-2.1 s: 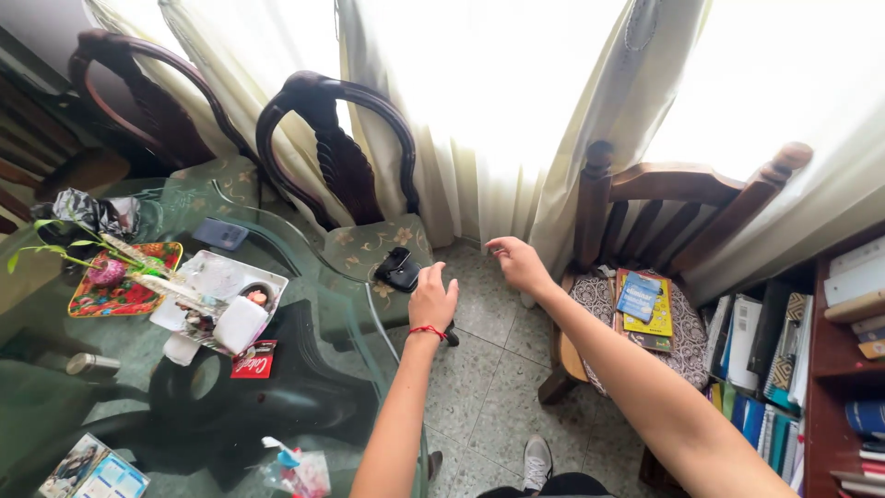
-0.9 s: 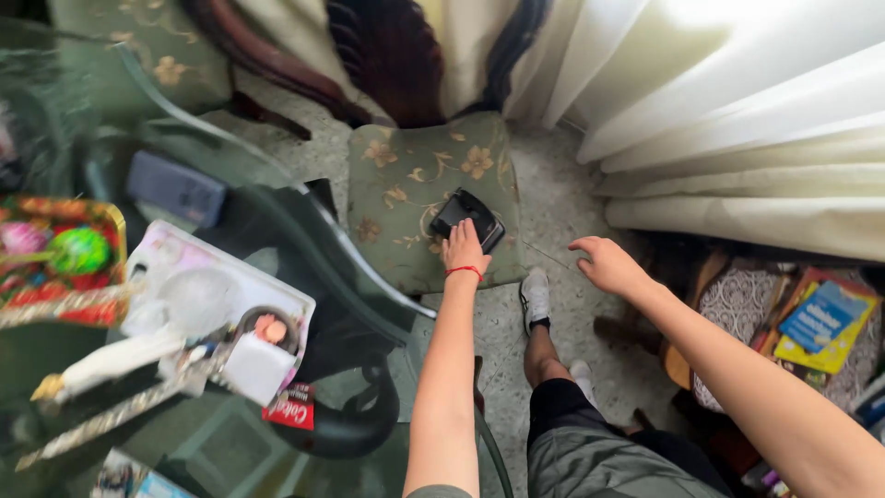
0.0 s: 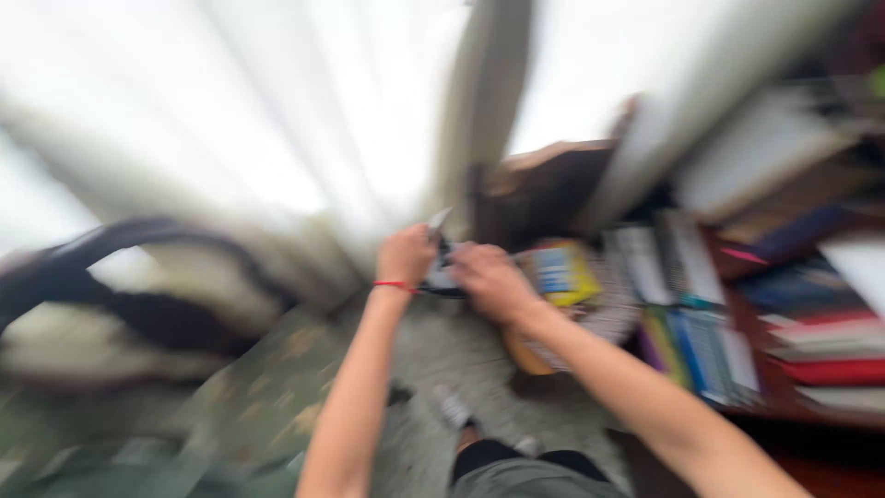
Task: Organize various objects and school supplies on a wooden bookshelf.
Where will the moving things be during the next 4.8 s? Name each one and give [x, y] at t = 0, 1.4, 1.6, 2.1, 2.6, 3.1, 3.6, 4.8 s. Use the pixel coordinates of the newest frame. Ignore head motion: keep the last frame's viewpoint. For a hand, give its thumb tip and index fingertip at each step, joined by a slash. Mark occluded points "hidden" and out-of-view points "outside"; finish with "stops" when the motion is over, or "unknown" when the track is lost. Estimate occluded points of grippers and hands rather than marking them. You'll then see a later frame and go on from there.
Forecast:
black metal hole punch: [441, 263] outside outside [880, 127] [869, 120] [865, 121] [874, 130] outside
small green and white box: hidden [825, 114] [815, 117] [774, 109] [767, 112] [774, 110] stops
left hand: [437, 234]/[430, 241] [852, 115]/[867, 63] [849, 118]/[857, 55] [811, 96]/[816, 57] [809, 97]/[812, 63] [793, 106]/[811, 58] [815, 146]/[862, 98] [853, 152]/outside
right hand: [472, 285]/[454, 271] outside/[884, 170] outside [843, 152]/outside [825, 149]/[859, 132] [817, 147]/[853, 129] [833, 162]/[882, 151] [883, 228]/outside

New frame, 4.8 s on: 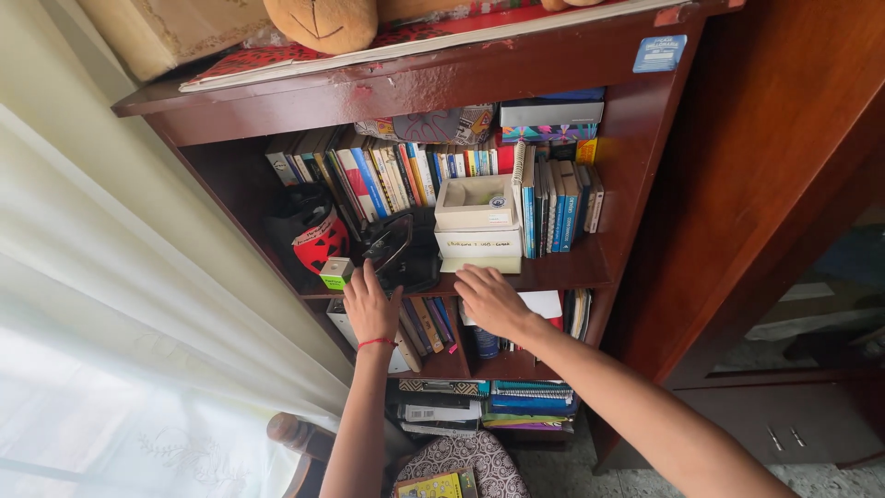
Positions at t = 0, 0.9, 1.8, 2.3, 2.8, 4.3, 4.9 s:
black tape dispenser: [412, 221] [392, 224] [509, 255] [553, 258] [550, 260] [559, 265] [561, 264]
stack of white cardboard boxes: [478, 223] [478, 223] [478, 223] [478, 223] [478, 223] [495, 225] [497, 219]
left hand: [399, 291]/[366, 259] [385, 305]/[365, 261] [437, 264]/[419, 236] [534, 276]/[510, 242] [545, 283]/[508, 248] [477, 234]/[463, 205] [505, 245]/[441, 214]
right hand: [465, 301]/[458, 283] [405, 235]/[393, 206] [529, 270]/[518, 217] [587, 272]/[581, 239] [578, 283]/[582, 238] stops

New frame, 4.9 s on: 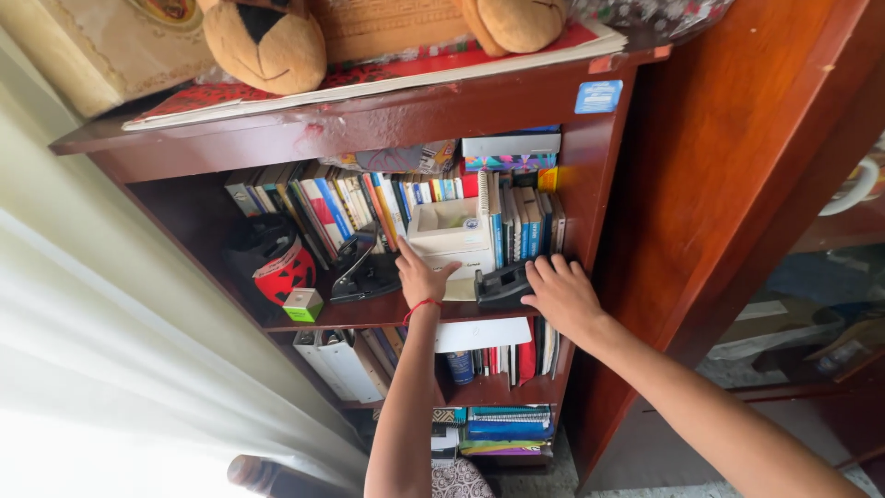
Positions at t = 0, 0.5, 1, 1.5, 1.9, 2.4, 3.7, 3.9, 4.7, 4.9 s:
black tape dispenser: [510, 285] [511, 286] [515, 291] [545, 281] stops
left hand: [458, 267]/[394, 238] [453, 306]/[439, 288] [461, 304]/[445, 289] [482, 338]/[473, 318] [447, 356]/[435, 333] [373, 390]/[353, 364] outside outside outside outside
right hand: [523, 302]/[531, 264] [534, 307]/[522, 255] [530, 303]/[521, 270] [522, 354]/[510, 344] [514, 368]/[504, 353] [424, 381]/[410, 363] outside outside outside outside

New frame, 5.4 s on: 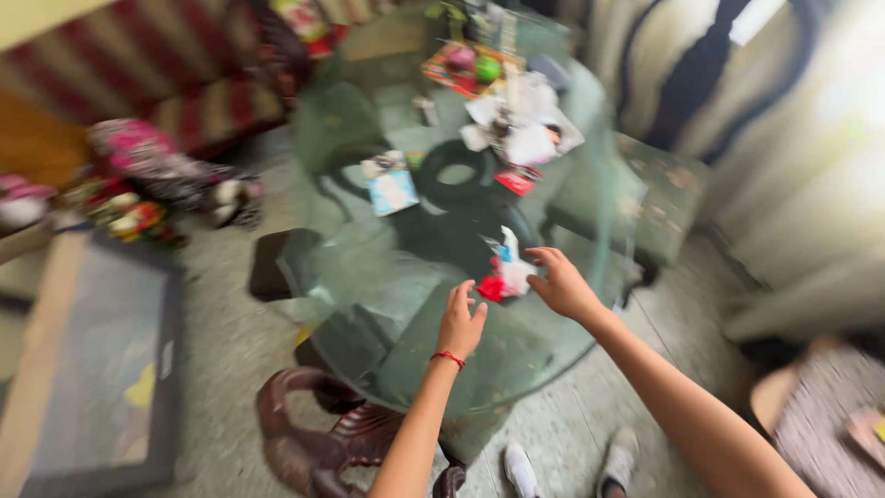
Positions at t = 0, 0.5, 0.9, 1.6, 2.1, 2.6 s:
left hand: [484, 305]/[473, 281] [594, 348]/[596, 322] [667, 383]/[665, 354] [758, 398]/[754, 375] outside outside
right hand: [530, 279]/[530, 252] [650, 350]/[665, 324] [735, 418]/[762, 403] outside unknown

